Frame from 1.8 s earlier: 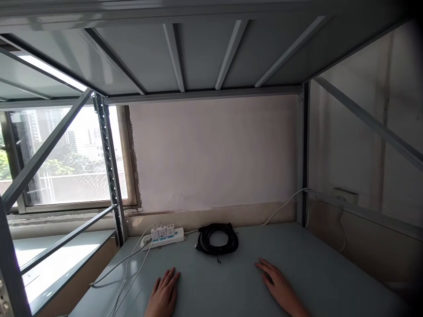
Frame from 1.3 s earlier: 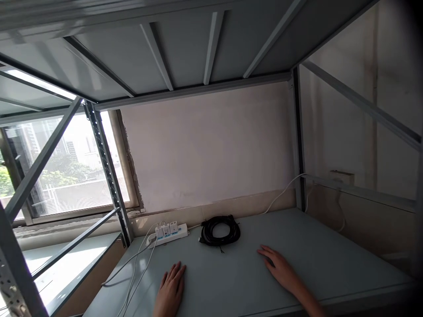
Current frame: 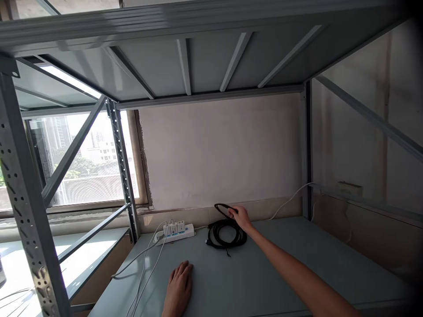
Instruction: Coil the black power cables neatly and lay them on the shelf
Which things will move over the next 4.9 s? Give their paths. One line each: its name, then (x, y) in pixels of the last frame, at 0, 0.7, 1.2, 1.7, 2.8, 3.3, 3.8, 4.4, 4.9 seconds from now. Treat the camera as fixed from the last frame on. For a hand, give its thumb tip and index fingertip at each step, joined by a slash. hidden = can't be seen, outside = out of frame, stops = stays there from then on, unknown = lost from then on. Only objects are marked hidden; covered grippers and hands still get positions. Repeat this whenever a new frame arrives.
black power cable: (227, 212) (200, 254) (191, 262) stops
left hand: (188, 276)/(192, 266) (172, 278)/(168, 256) (197, 275)/(199, 271) (201, 279)/(201, 281) (203, 273)/(206, 270) (203, 273)/(206, 270) (203, 273)/(206, 270) (203, 274)/(209, 269) (204, 269)/(205, 277)
right hand: (228, 206)/(229, 214) (200, 265)/(199, 272) (198, 276)/(198, 273) (204, 275)/(209, 279) (211, 272)/(210, 276) (209, 272)/(208, 274) (210, 270)/(208, 275) (212, 271)/(212, 271) (208, 277)/(205, 268)

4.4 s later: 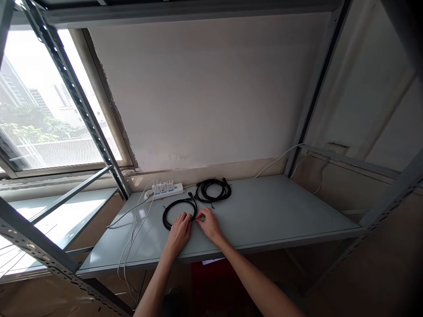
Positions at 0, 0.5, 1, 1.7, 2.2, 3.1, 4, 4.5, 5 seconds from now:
black power cable: (180, 213) (180, 213) (180, 214) (183, 215) (177, 216) (175, 217) stops
black twist tie: hidden hidden hidden (196, 219) (201, 214) (248, 203) stops
left hand: (189, 222)/(195, 218) (190, 219)/(191, 224) (190, 220)/(194, 219) (195, 224)/(192, 226) (189, 222)/(188, 222) stops
right hand: (197, 219)/(197, 220) (194, 224)/(191, 218) (191, 223)/(192, 222) (199, 219)/(198, 219) (201, 212)/(201, 215) (256, 207)/(250, 200) (255, 208)/(249, 206) (256, 210)/(251, 211) (257, 211)/(251, 211)

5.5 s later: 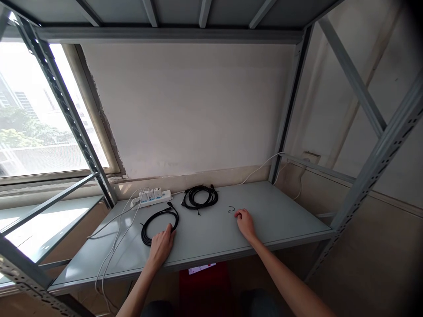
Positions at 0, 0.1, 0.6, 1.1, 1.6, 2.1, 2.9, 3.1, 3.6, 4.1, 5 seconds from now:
black power cable: (160, 226) (160, 226) (160, 227) (160, 226) (160, 226) (161, 228) (170, 225) (176, 225) (164, 233) (157, 231) (166, 222)
left hand: (173, 230)/(171, 231) (173, 231)/(171, 231) (173, 232)/(171, 231) (172, 231)/(172, 231) (176, 231)/(172, 233) (176, 232)/(172, 238) (187, 220)/(178, 205) (169, 222)/(179, 211) (145, 243)/(153, 245) (166, 244)/(163, 248) (177, 231)/(177, 231)
right hand: (240, 216)/(235, 218) (240, 216)/(235, 218) (239, 216)/(234, 218) (238, 216)/(234, 218) (238, 217)/(234, 219) (239, 218)/(234, 220) (238, 217)/(234, 219) (238, 217)/(234, 219) (238, 218)/(233, 221) (229, 220)/(224, 223) (175, 232)/(177, 230)

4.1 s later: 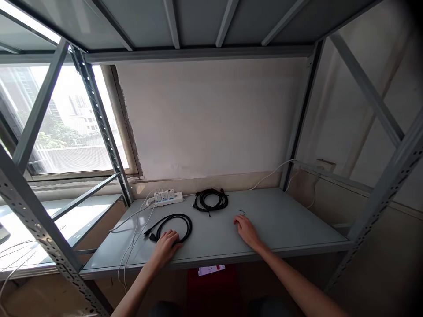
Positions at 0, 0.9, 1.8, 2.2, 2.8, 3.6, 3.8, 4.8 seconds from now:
black power cable: (172, 229) (179, 223) stops
left hand: (181, 242)/(178, 245) (190, 231)/(190, 231) stops
right hand: (240, 224)/(235, 226) (188, 231)/(190, 229) (197, 222)/(194, 228) (200, 220)/(197, 224) (194, 222)/(195, 223) (201, 223)/(198, 223) (202, 223)/(198, 223) (198, 222)/(196, 224)

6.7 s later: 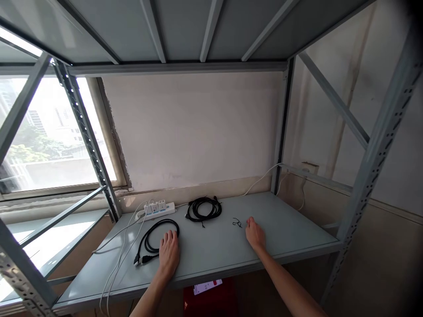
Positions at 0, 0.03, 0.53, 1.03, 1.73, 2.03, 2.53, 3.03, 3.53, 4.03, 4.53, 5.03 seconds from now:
black power cable: (204, 210) (204, 210) (205, 208) (179, 188) (185, 234) (186, 233) (185, 230) stops
left hand: (173, 242)/(177, 233) (173, 242)/(178, 232) (207, 218)/(207, 216) (174, 184)/(177, 187) (197, 244)/(196, 233) (190, 247)/(194, 244) (189, 243)/(195, 241) (189, 246)/(195, 240) (190, 248)/(196, 239) (191, 247)/(195, 239) (190, 247)/(195, 241) (192, 246)/(196, 237)

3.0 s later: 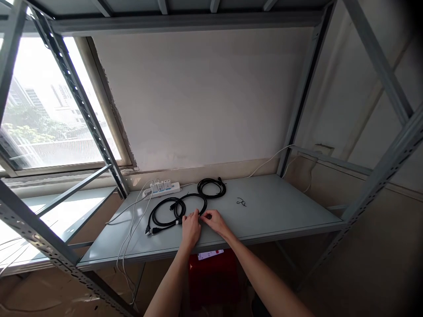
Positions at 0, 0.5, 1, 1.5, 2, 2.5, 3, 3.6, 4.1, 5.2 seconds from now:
left hand: (195, 222)/(200, 217) (196, 223)/(201, 216) (196, 223)/(200, 216) (196, 222)/(200, 217) (197, 222)/(201, 214) (197, 219)/(201, 215) (200, 215)/(201, 216) stops

